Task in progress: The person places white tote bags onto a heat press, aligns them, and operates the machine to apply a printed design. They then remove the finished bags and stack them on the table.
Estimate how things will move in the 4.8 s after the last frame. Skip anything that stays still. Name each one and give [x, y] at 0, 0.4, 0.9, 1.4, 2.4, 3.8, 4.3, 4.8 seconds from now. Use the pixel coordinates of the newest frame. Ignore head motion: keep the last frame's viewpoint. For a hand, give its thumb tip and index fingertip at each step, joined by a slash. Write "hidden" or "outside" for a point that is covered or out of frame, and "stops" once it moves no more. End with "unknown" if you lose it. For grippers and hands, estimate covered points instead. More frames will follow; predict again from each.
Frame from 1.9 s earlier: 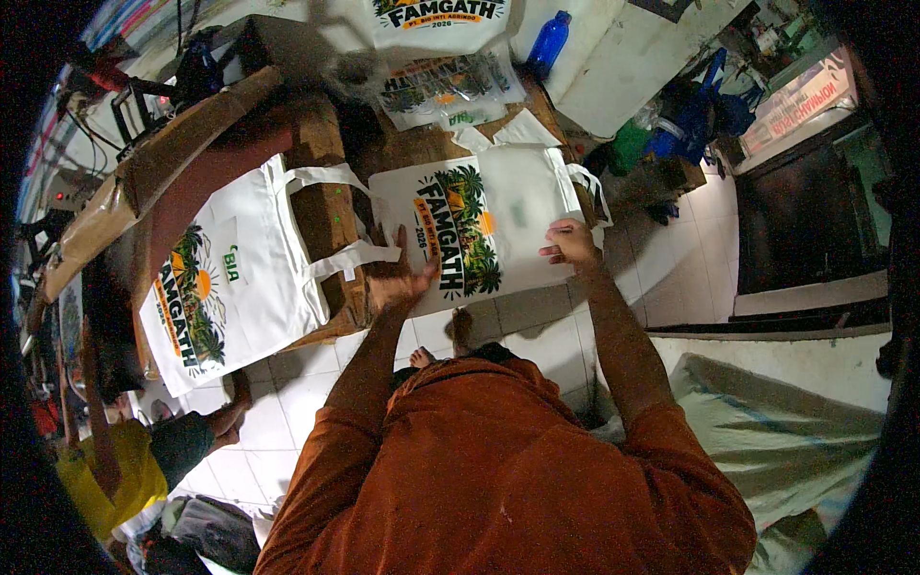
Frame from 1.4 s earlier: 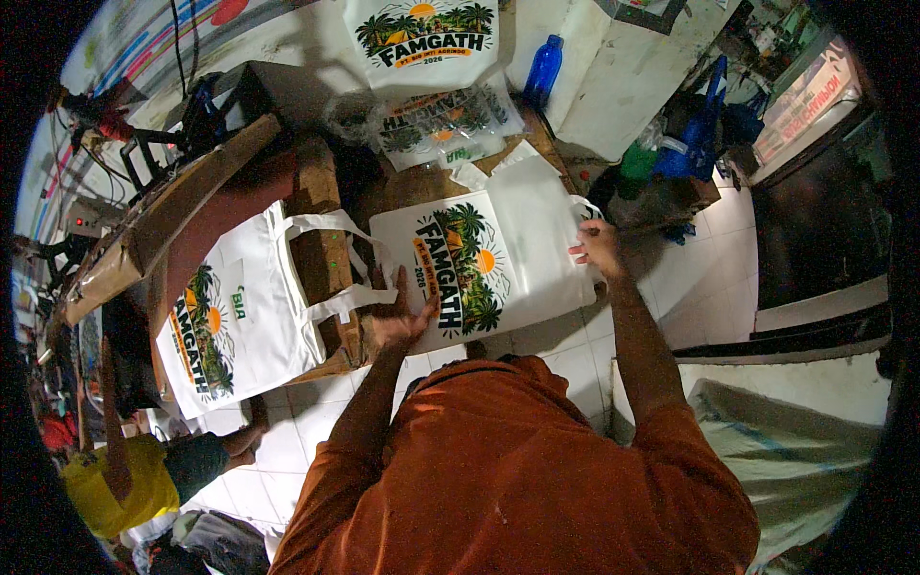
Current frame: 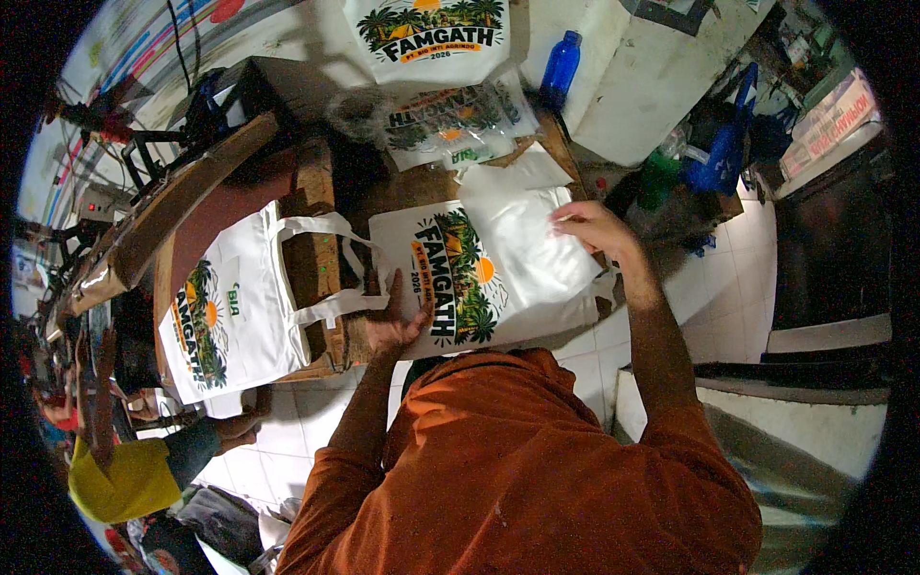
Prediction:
translucent transfer film: [525, 233] [478, 272] [466, 275] [467, 273] [462, 271] [454, 275] [452, 272] [424, 273]
left hand: [429, 309]/[397, 274] [414, 303]/[394, 274] [402, 298]/[393, 272] [443, 292]/[426, 267] [508, 295]/[508, 256] [487, 274]/[483, 249] [476, 265]/[471, 256] [435, 288]/[437, 288]
right hand: [557, 228]/[553, 223] [536, 259]/[531, 245] [513, 297]/[517, 260] [526, 288]/[540, 267] [518, 287]/[524, 285] [503, 294]/[505, 285] [490, 308]/[492, 298] [473, 322]/[472, 295]

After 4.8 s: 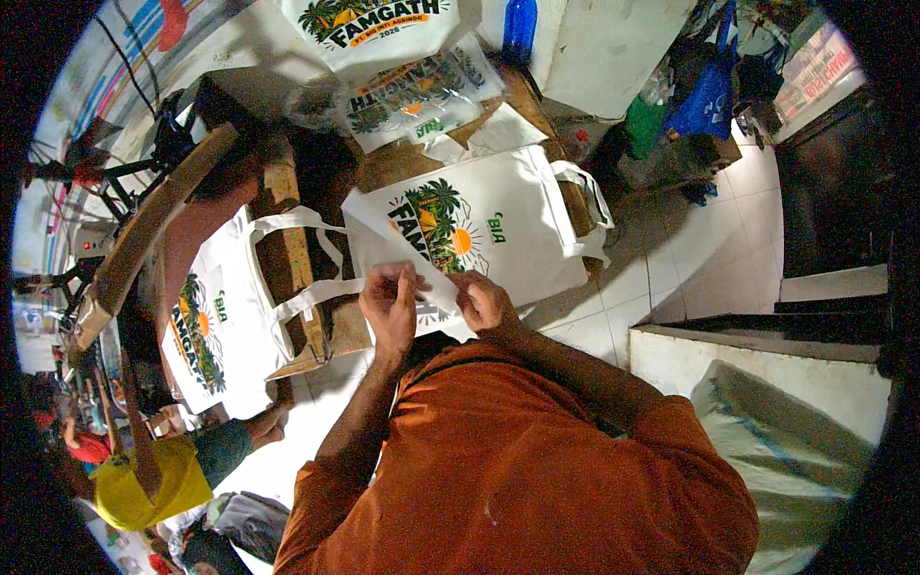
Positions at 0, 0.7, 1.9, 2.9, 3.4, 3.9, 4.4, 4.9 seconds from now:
translucent transfer film: [397, 253] [599, 359] hidden hidden hidden hidden hidden hidden
printed white tote bag: [218, 319] [218, 319] [218, 319] [218, 319] [213, 332] [192, 344] [251, 343] [422, 208]
left hand: [406, 266]/[410, 266] [433, 363]/[446, 367] [417, 375]/[424, 370] [349, 385]/[354, 370] [195, 409]/[197, 397] [173, 397]/[181, 387] [144, 323]/[162, 305] [317, 311]/[328, 299]
right hand: [456, 296]/[451, 268] [668, 373]/[674, 336] [859, 354]/[868, 331] [399, 291]/[405, 298] [341, 242]/[380, 204] [296, 224]/[313, 176] [744, 46]/[750, 18] [691, 192]/[687, 185]

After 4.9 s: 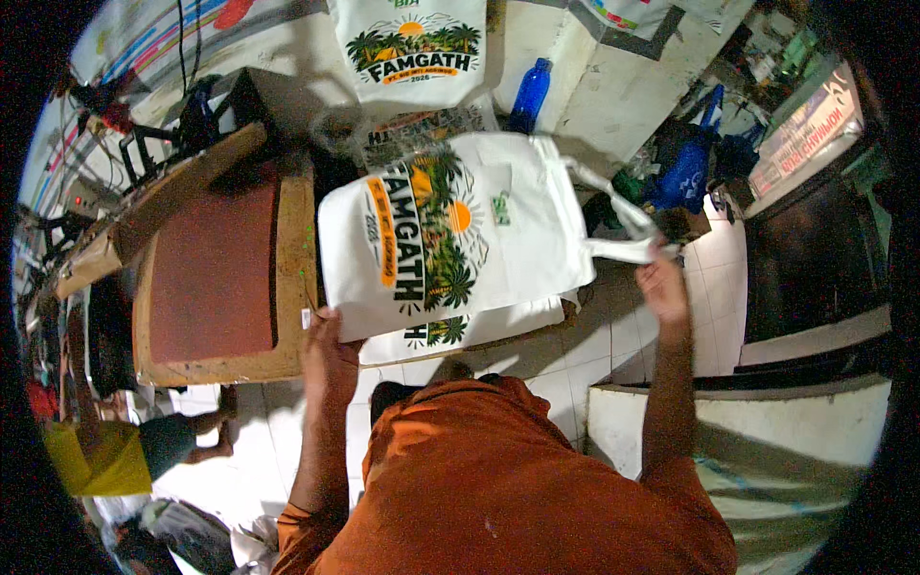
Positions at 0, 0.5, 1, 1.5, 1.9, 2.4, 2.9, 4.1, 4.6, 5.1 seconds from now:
printed white tote bag: [453, 230] [458, 271] [454, 272] [413, 299] stops
blank white tote bag: hidden hidden hidden hidden outside outside outside [180, 557] [144, 528] [144, 549]
left hand: [328, 310]/[338, 302] [344, 338]/[345, 336] [351, 344]/[352, 343] [339, 433]/[340, 433] [322, 516]/[321, 516] [381, 565]/[378, 572] outside [211, 532]/[207, 529] [186, 424]/[181, 404] [244, 394]/[223, 366]
right hand: [651, 248]/[649, 243] [612, 279]/[612, 273] [610, 293]/[602, 298] [500, 367]/[501, 373] [356, 395]/[356, 387] [307, 441]/[306, 436] [301, 467]/[300, 458] [56, 395]/[60, 333] unknown

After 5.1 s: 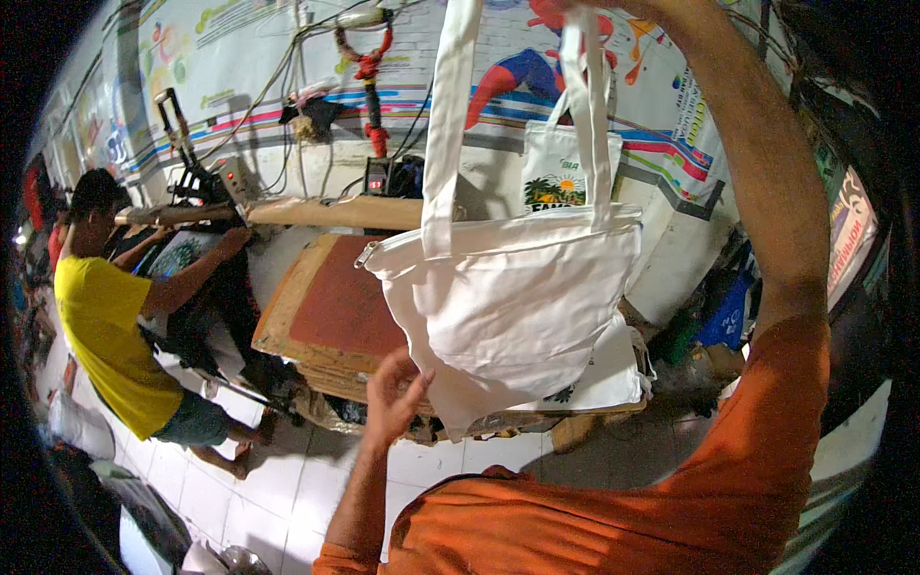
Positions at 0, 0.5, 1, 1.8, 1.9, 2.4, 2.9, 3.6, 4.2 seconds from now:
blank white tote bag: [506, 316] [630, 273] [602, 302] [457, 325] [458, 340] [417, 428] [369, 404] [466, 464] [520, 422]
left hand: [430, 373]/[416, 347] [514, 415]/[520, 386] [500, 426]/[502, 417] [428, 404]/[440, 406] [420, 384]/[426, 387] [399, 309]/[411, 311] [369, 277]/[379, 275] [399, 358]/[406, 357] [413, 462]/[422, 455]

